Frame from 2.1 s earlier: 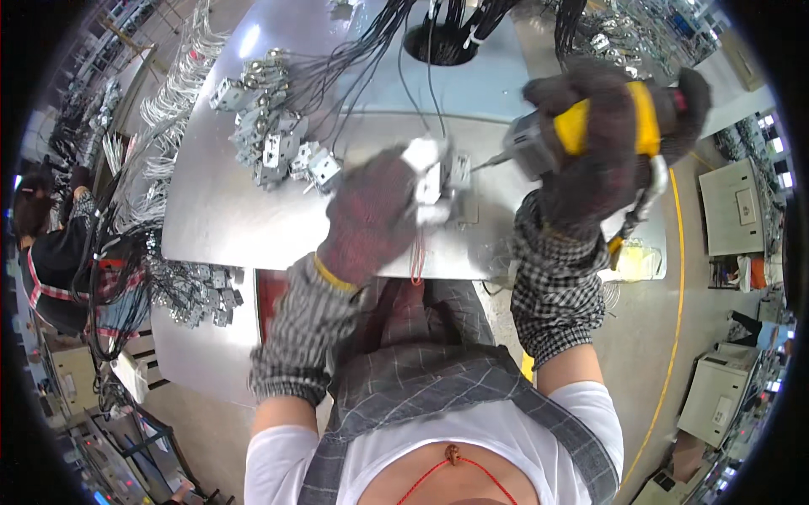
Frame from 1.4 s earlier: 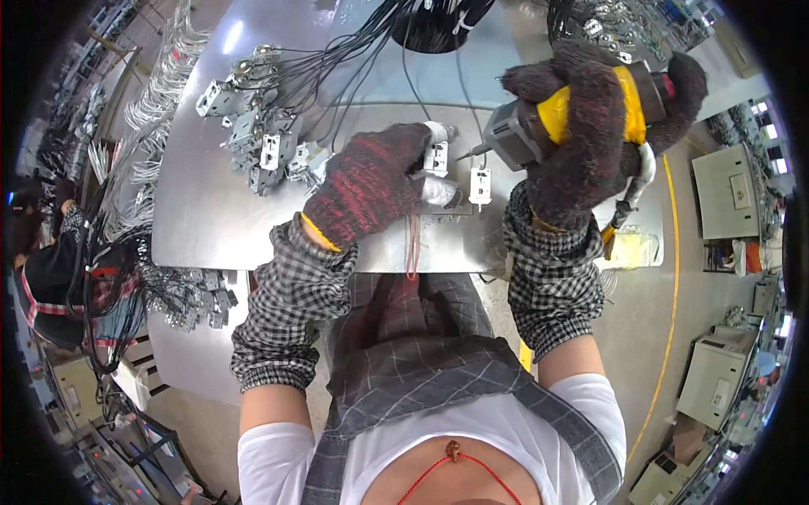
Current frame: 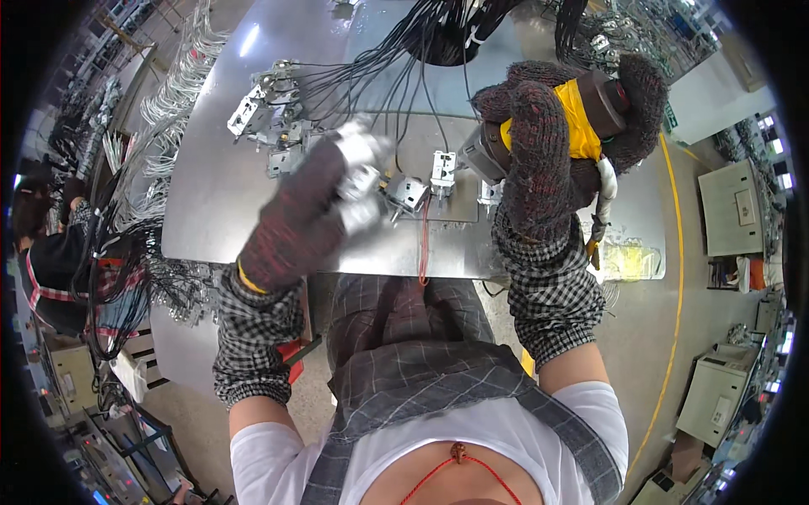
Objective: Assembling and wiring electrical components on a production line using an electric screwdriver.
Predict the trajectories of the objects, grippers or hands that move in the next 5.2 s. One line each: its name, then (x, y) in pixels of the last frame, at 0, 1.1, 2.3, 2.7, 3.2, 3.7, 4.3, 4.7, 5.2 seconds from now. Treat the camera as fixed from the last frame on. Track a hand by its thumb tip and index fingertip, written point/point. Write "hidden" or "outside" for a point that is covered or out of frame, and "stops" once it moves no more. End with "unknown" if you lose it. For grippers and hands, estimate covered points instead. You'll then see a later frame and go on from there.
electric screwdriver with yellow tape: (547, 124) (558, 127) (574, 130) (557, 129) (553, 132) (578, 120) (576, 130) (546, 131) (551, 125)
metal thermostat with black lead: (442, 169) (469, 181) (477, 181) (477, 181) (477, 181) (477, 181) hidden hidden hidden
metal thermostat with black lead: (407, 193) (447, 168) (435, 166) (446, 167) (449, 169) (454, 178) (476, 182) hidden hidden
metal thermostat with black lead: hidden (337, 163) (337, 163) (337, 163) (354, 158) (422, 181) (438, 170) stops
left hand: (373, 202)/(378, 136) (445, 199)/(446, 140) (455, 199)/(435, 151) (457, 202)/(438, 150) (376, 177)/(372, 130) (449, 212)/(427, 147) (460, 210)/(443, 144) (435, 201)/(435, 148) (394, 207)/(383, 160)
right hand: (542, 105)/(631, 69) (571, 72)/(649, 48) (598, 108)/(663, 84) (593, 112)/(633, 63) (588, 113)/(613, 70) (595, 88)/(662, 72) (571, 104)/(661, 77) (515, 120)/(576, 72) (506, 104)/(596, 69)

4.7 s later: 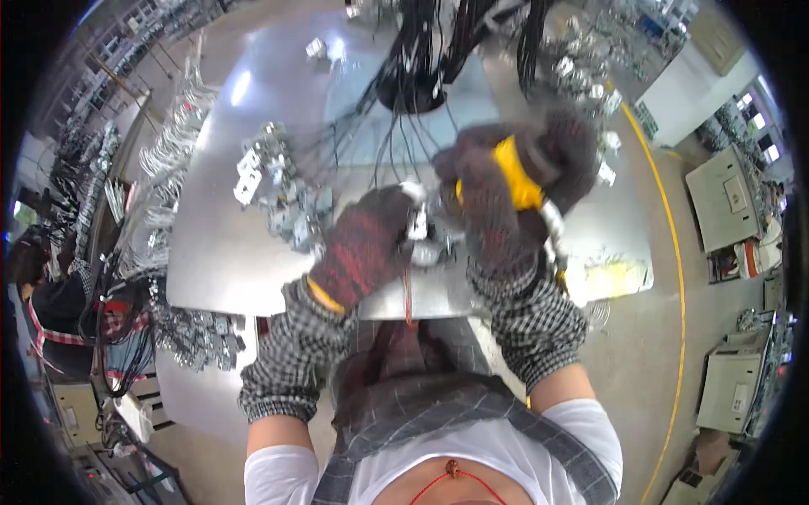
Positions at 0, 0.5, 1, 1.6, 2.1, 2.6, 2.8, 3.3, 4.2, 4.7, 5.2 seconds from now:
electric screwdriver with yellow tape: (499, 179) (501, 175) (497, 170) (503, 171) (500, 167) (537, 160) (537, 159) (495, 183) (495, 181) (533, 170) (502, 182)
metal thermostat with black lead: hidden (373, 229) (375, 239) (371, 225) (387, 247) (396, 215) (407, 214) (420, 223) (465, 221) stops
metal thermostat with black lead: hidden hidden hidden hidden hidden (389, 278) hidden hidden (378, 250) (408, 217) (420, 222)
left hand: (414, 250)/(410, 201) (379, 258)/(365, 215) (373, 269)/(365, 215) (392, 241)/(378, 190) (403, 273)/(398, 211) (415, 244)/(407, 183) (421, 247)/(418, 188) (429, 256)/(415, 195) (387, 280)/(382, 220) (422, 241)/(412, 189) (442, 253)/(420, 199)
right hand: (469, 174)/(524, 116) (458, 161)/(538, 112) (461, 161)/(451, 149) (548, 159)/(503, 125) (521, 164)/(541, 122) (539, 142)/(613, 92) (546, 132)/(614, 99) (466, 174)/(566, 106) (464, 150)/(551, 98) (541, 148)/(627, 108) (476, 163)/(582, 113)

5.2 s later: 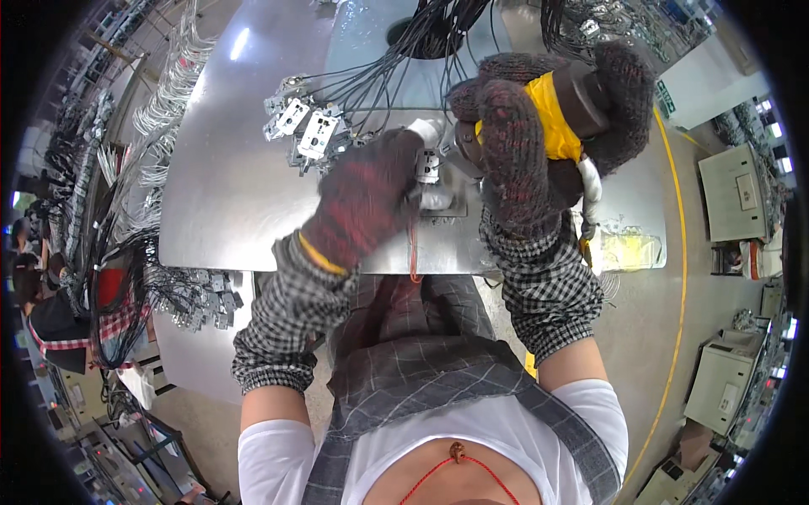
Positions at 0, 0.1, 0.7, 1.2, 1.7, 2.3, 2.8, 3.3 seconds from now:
electric screwdriver with yellow tape: (528, 120) (522, 120) (528, 115) (567, 110) (550, 110) (528, 114) (584, 101) (556, 114)
metal thermostat with black lead: (427, 167) (457, 191) (457, 191) (457, 191) (457, 191) (457, 191) (477, 193) (486, 196)
metal thermostat with black lead: (316, 134) (316, 134) (380, 187) (422, 163) (422, 156) (426, 164) (460, 176) (459, 189)
metal thermostat with black lead: hidden hidden hidden hidden hidden (390, 190) (430, 179) (423, 162)
left hand: (450, 202)/(427, 142) (435, 197)/(406, 132) (383, 198)/(392, 141) (421, 189)/(416, 139) (425, 181)/(419, 138) (387, 212)/(395, 164) (444, 200)/(441, 144) (437, 192)/(428, 137)
right hand: (499, 95)/(622, 56) (486, 96)/(616, 49) (542, 102)/(572, 23) (572, 81)/(667, 62) (551, 81)/(646, 51) (532, 88)/(604, 55) (574, 83)/(639, 32) (592, 102)/(650, 62)

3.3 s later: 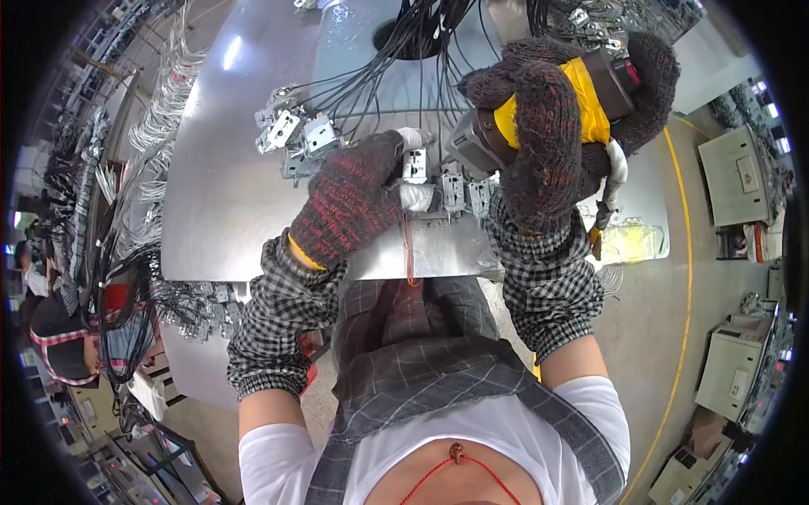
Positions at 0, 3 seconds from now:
left hand: (430, 195)/(418, 139) (414, 188)/(402, 155)
right hand: (580, 96)/(641, 49) (500, 104)/(508, 66)

